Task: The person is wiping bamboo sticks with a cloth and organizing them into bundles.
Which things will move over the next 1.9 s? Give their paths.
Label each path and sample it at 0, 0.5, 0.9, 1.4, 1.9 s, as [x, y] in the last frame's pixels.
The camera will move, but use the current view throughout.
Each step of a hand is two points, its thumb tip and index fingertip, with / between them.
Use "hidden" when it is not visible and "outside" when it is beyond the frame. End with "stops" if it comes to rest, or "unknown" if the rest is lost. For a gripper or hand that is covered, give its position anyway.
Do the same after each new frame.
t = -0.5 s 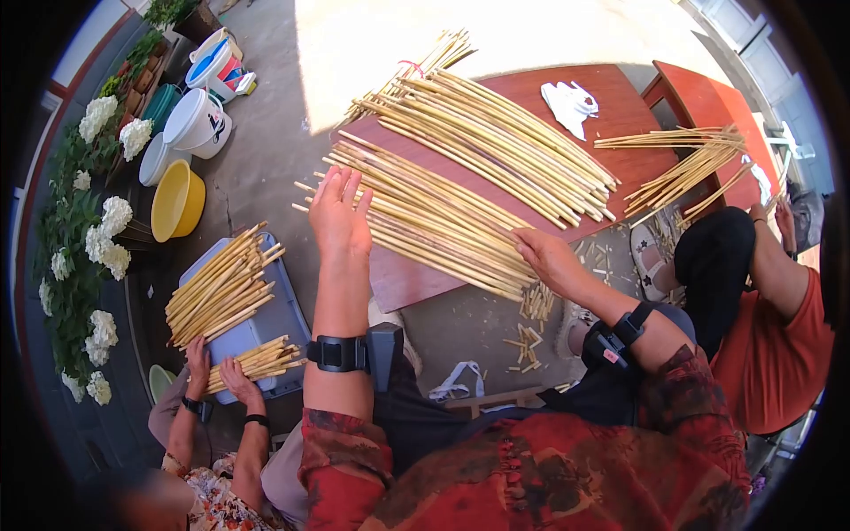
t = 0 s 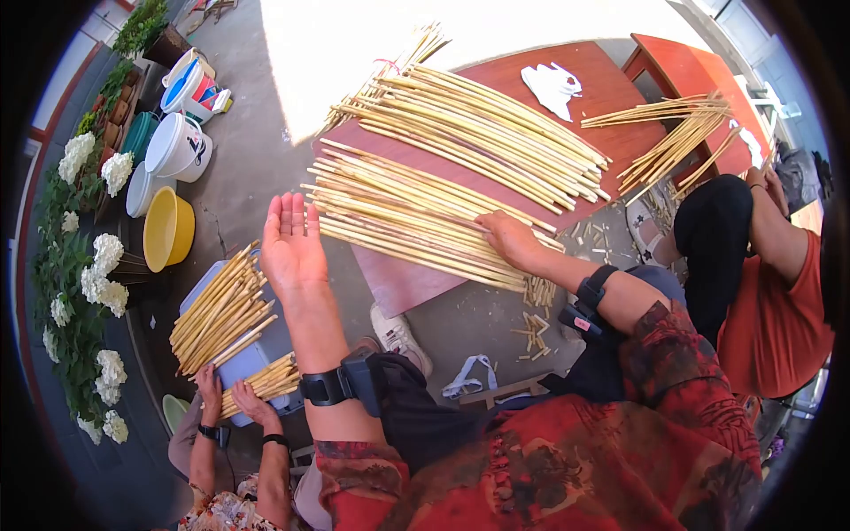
left hand: [268, 213]/[278, 199] [283, 204]/[292, 188] [299, 193]/[308, 177] [306, 185]/[316, 167] [326, 175]/[335, 162]
right hand: [487, 235]/[479, 223] [511, 212]/[501, 202] [508, 232]/[498, 225] [519, 187]/[514, 184] [512, 191]/[511, 184]

